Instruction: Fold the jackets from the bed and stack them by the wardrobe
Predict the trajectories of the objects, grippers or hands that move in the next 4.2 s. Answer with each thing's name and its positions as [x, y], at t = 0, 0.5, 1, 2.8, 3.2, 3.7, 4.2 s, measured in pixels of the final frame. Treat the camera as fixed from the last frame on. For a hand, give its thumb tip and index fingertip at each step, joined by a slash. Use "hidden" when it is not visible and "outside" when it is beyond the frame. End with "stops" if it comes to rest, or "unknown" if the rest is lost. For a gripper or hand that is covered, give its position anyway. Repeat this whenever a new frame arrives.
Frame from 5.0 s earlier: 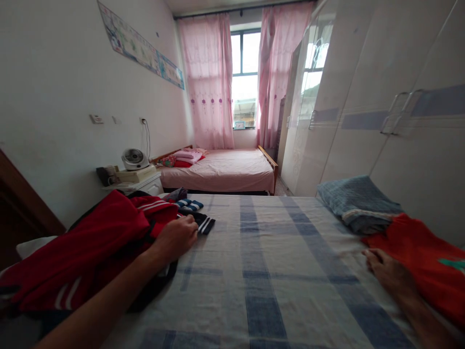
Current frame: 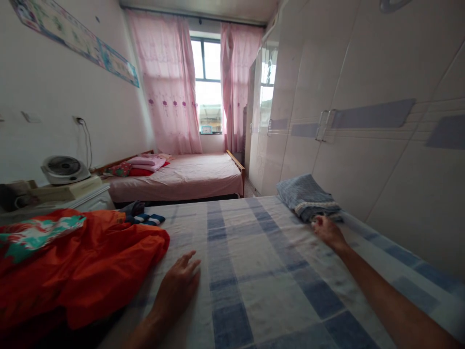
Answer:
light blue tweed jacket with white trim: [308, 198] [303, 193] [292, 186] [234, 252] [218, 274] [222, 275] [220, 249]
right hand: [313, 223]/[314, 220] [304, 208]/[304, 208] [329, 154]/[319, 155] [315, 207]/[310, 200] [279, 236]/[273, 225] [229, 268]/[227, 272] [326, 197]/[319, 195]

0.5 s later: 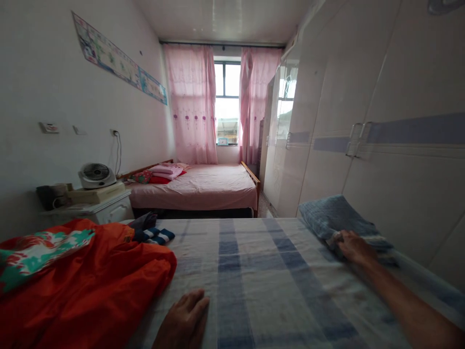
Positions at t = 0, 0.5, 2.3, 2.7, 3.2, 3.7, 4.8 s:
light blue tweed jacket with white trim: [339, 223] [329, 217] [255, 316] [230, 333] [235, 330] [239, 316] [271, 331]
right hand: [338, 240]/[338, 240] [383, 179]/[363, 177] [370, 254]/[357, 240] [317, 292]/[305, 269] [244, 324]/[240, 329] [383, 238]/[368, 232] [303, 270]/[288, 263]

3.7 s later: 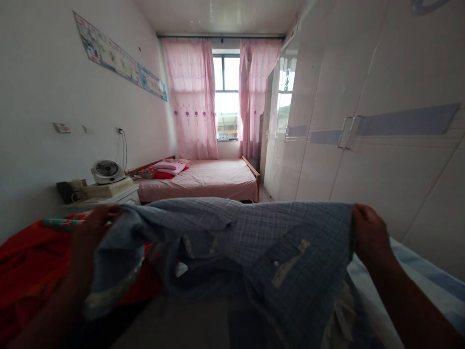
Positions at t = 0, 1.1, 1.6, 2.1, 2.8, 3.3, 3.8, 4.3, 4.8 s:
light blue tweed jacket with white trim: [240, 247] [263, 272] [268, 262] [272, 253] [265, 269] [259, 267] [260, 261] [261, 257] [260, 226]
left hand: [128, 213]/[130, 209] [178, 286]/[186, 278] unknown
right hand: [348, 208]/[340, 206] [286, 229]/[277, 228] unknown

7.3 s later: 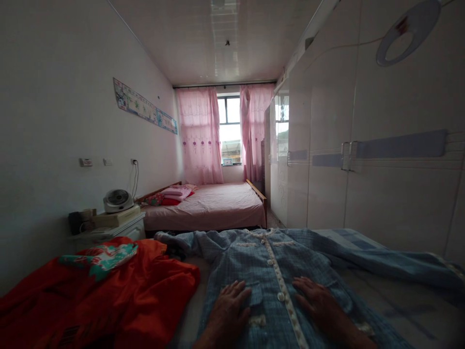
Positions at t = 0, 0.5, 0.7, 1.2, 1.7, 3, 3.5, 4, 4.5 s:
light blue tweed jacket with white trim: [272, 278] [272, 278] [272, 278] [272, 278] [272, 278] [302, 338] [304, 332] [296, 285] [312, 339]
left hand: [246, 314]/[252, 291] [247, 312]/[252, 291] [247, 312]/[252, 291] [247, 311]/[251, 291] [246, 312]/[250, 293] outside/[202, 315] [214, 339]/[202, 304] [191, 270]/[195, 255] outside
right hand: [295, 296]/[291, 286] [296, 296]/[291, 285] [296, 296]/[291, 286] [297, 297]/[292, 286] [297, 298]/[292, 287] outside outside/[392, 345] [413, 272]/[386, 252] outside/[419, 318]

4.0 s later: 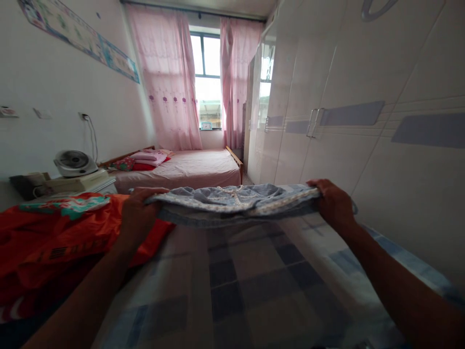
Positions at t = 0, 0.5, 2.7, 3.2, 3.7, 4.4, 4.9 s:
light blue tweed jacket with white trim: [236, 201] [241, 225] [237, 221] [238, 220] [238, 219] [238, 233] [239, 225]
left hand: [162, 204]/[166, 196] [159, 260]/[166, 254] [221, 219]/[220, 212] stops
right hand: [317, 197]/[307, 188] [330, 236]/[313, 222] unknown

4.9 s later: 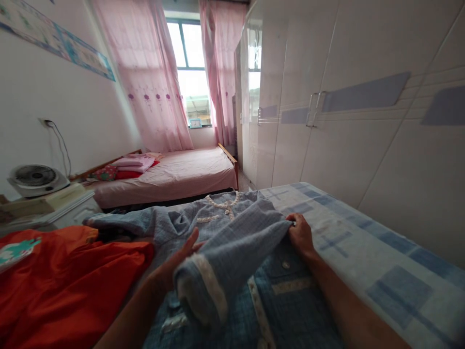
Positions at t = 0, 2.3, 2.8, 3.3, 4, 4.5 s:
light blue tweed jacket with white trim: [236, 257] [226, 244] [224, 258] [224, 252] [225, 243] [225, 251]
right hand: [290, 225]/[286, 222] [256, 185]/[257, 183] [262, 227]/[260, 218] [228, 258]/[225, 244] [230, 259]/[225, 246] [245, 235]/[243, 240]

